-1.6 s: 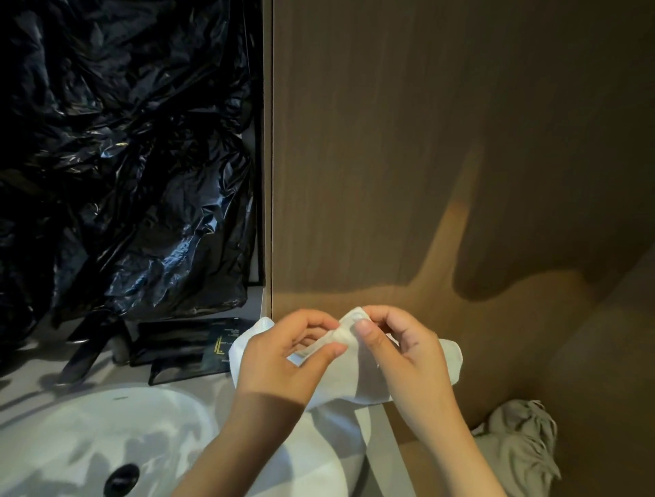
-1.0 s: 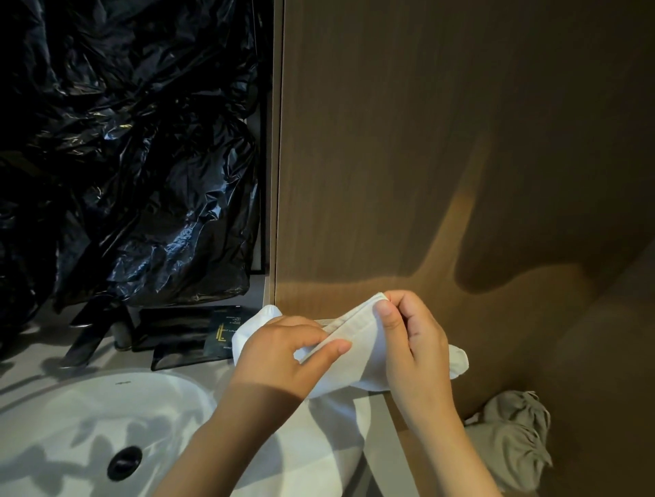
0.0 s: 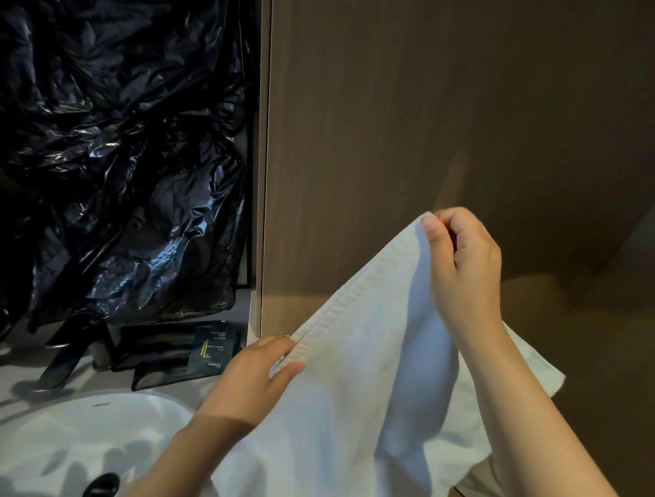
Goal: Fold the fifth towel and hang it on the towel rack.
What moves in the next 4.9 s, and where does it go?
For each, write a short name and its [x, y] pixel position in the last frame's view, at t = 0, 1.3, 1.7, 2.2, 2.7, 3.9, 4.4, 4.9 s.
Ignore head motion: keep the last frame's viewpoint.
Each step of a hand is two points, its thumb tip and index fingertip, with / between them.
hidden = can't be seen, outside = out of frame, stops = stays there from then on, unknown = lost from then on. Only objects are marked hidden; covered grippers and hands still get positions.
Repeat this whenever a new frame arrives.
white towel: [358, 395] [301, 413] [293, 423] [282, 438] [287, 450] [317, 438] [306, 426] [319, 405]
left hand: [301, 355]/[300, 356] [292, 340]/[275, 354] [332, 343]/[317, 359] [334, 348]/[322, 363] [290, 373]/[266, 387] [265, 373]/[250, 361] [241, 327]/[247, 340] [281, 290]/[284, 294]
right hand: [430, 216]/[422, 230] [458, 292]/[450, 308] [414, 303]/[415, 282] [332, 351]/[327, 351] [373, 314]/[367, 312] [372, 335]/[379, 344] [380, 332]/[385, 343] [396, 344]/[395, 364]

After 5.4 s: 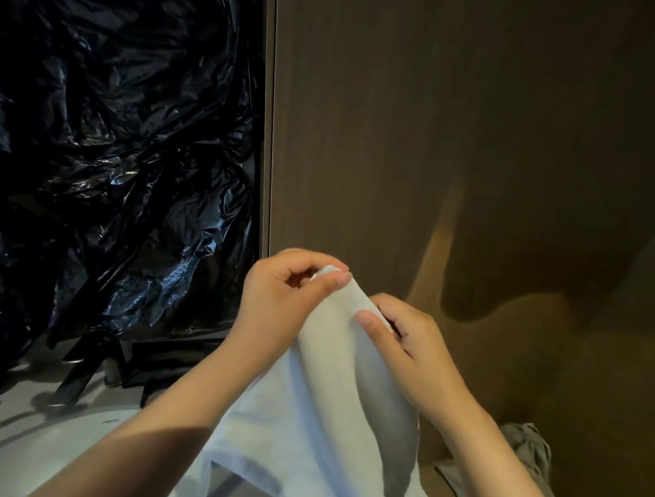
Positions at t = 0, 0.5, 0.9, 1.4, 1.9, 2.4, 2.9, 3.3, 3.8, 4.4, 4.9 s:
white towel: [327, 405] [352, 400] [347, 397] [371, 374] [375, 368] [367, 386] [355, 383] [372, 374] [376, 365] [389, 331] [401, 315]
left hand: [344, 275]/[347, 270] [326, 315]/[335, 320] [340, 323]/[325, 297] [320, 340]/[296, 360] [301, 360]/[310, 349] [297, 364]/[290, 360] [255, 346]/[258, 334] [260, 369]/[271, 376] [249, 359]/[240, 371] [257, 302]/[253, 312] [252, 229]/[256, 239]
right hand: [356, 311]/[351, 323] [373, 280]/[372, 297] [379, 262]/[379, 282] [431, 210]/[426, 226] [443, 212]/[438, 227] [437, 232]/[437, 253] [435, 239]/[435, 257] [436, 238]/[434, 251] [447, 231]/[441, 238] [492, 194]/[491, 220] [535, 179]/[527, 188]

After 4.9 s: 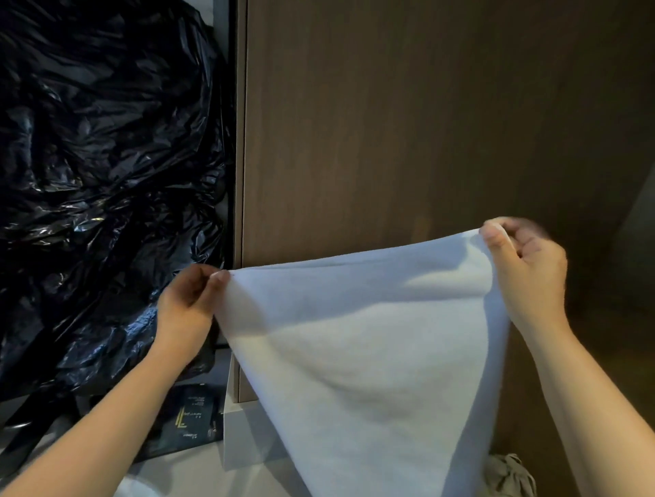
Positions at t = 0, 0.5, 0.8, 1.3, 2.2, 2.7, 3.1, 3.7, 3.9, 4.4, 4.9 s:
white towel: [374, 359] [357, 347] [357, 341] [368, 352] [353, 381] [348, 389] [319, 408] [301, 441] [295, 443] [288, 443] [264, 419]
left hand: [224, 275]/[227, 284] [212, 231]/[216, 243] [215, 221]/[221, 216] [214, 226]/[212, 234] [254, 245]/[249, 261] [319, 244]/[319, 253] [311, 277]/[305, 262] [302, 311]/[311, 317] [308, 295]/[309, 302] [307, 346]/[315, 291] [264, 301]/[264, 271]
right hand: [487, 225]/[482, 232] [499, 217]/[493, 228] [517, 209]/[512, 216] [529, 217]/[524, 219] [478, 255]/[478, 255] [397, 241]/[387, 238] [351, 262]/[344, 262] [340, 325]/[324, 307] [324, 320]/[324, 316] [314, 301]/[315, 295] [340, 297]/[340, 306]

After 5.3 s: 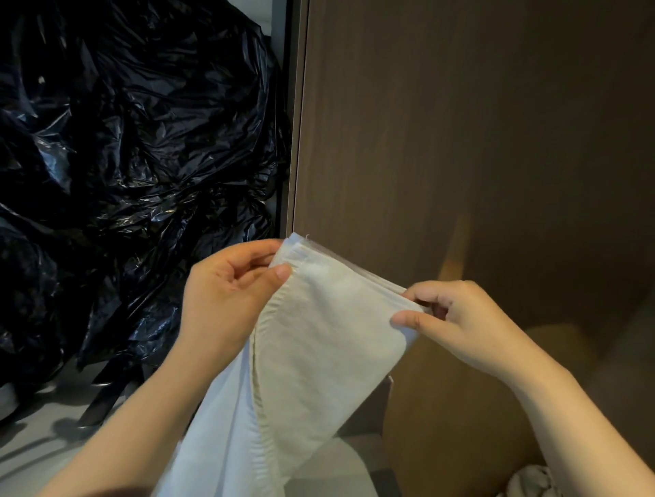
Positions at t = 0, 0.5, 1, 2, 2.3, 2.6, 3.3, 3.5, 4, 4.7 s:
white towel: [297, 374] [348, 361] [327, 369] [339, 429] [347, 446] [360, 459] outside outside outside outside
left hand: [286, 266]/[286, 243] [279, 254]/[277, 240] [289, 249]/[296, 241] [289, 293]/[291, 297] [311, 327]/[312, 328] [345, 341]/[346, 342] [329, 453]/[321, 457] [322, 487]/outside outside outside
right hand: [389, 314]/[393, 322] [402, 253]/[427, 256] [413, 302]/[401, 285] [395, 306]/[395, 319] [397, 336]/[400, 353] [420, 372]/[414, 376] [428, 453]/[427, 456] [420, 496]/[417, 491] outside [364, 475]/[354, 451]

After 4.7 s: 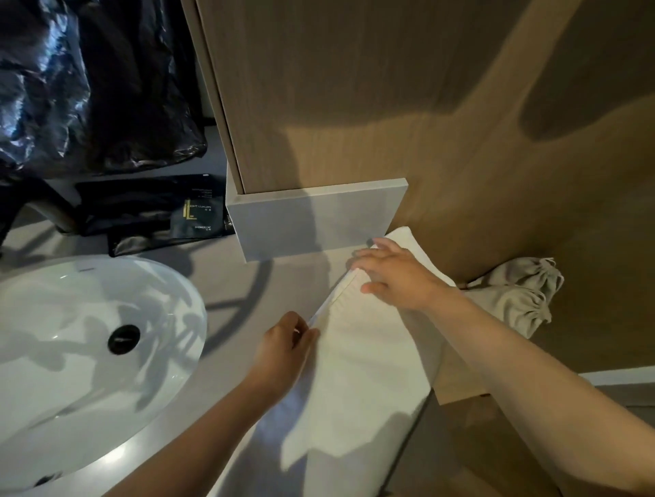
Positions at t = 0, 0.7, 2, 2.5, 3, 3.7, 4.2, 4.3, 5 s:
white towel: [343, 379] [358, 375] [347, 401] [331, 408] [327, 413] [323, 415] [320, 425] [322, 429] [326, 427]
left hand: [312, 325]/[306, 335] [316, 332]/[315, 357] [323, 329]/[310, 350] [294, 353]/[283, 369] [267, 396]/[261, 433] [275, 436]/[262, 435] [251, 436]/[246, 434] [252, 432]/[247, 432] [246, 438]/[247, 451]
right hand: [361, 284]/[350, 262] [359, 249]/[368, 254] [412, 371]/[442, 360] [379, 425]/[419, 394] [374, 439]/[415, 399] outside outside outside outside

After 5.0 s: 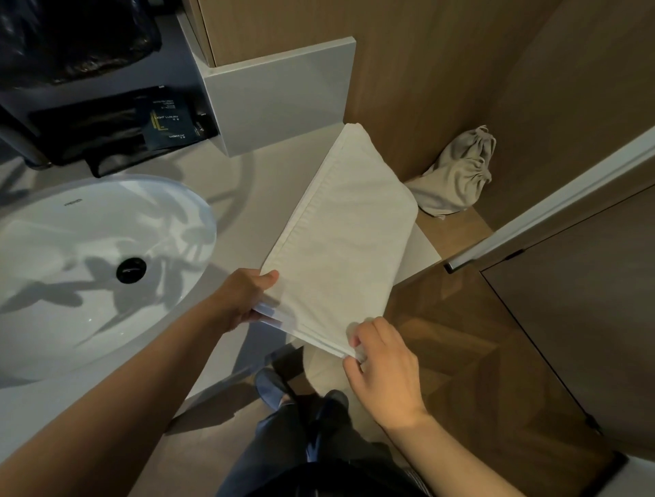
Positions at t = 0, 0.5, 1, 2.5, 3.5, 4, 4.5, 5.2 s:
white towel: [338, 244] [340, 245] [336, 246] [358, 224] outside outside hidden hidden
left hand: [278, 273]/[280, 288] [265, 271]/[260, 256] [280, 275]/[264, 265] [336, 149]/[315, 162] outside unknown
right hand: [350, 357]/[351, 345] [351, 360]/[359, 361] [355, 304]/[359, 287] [435, 133]/[439, 138] unknown

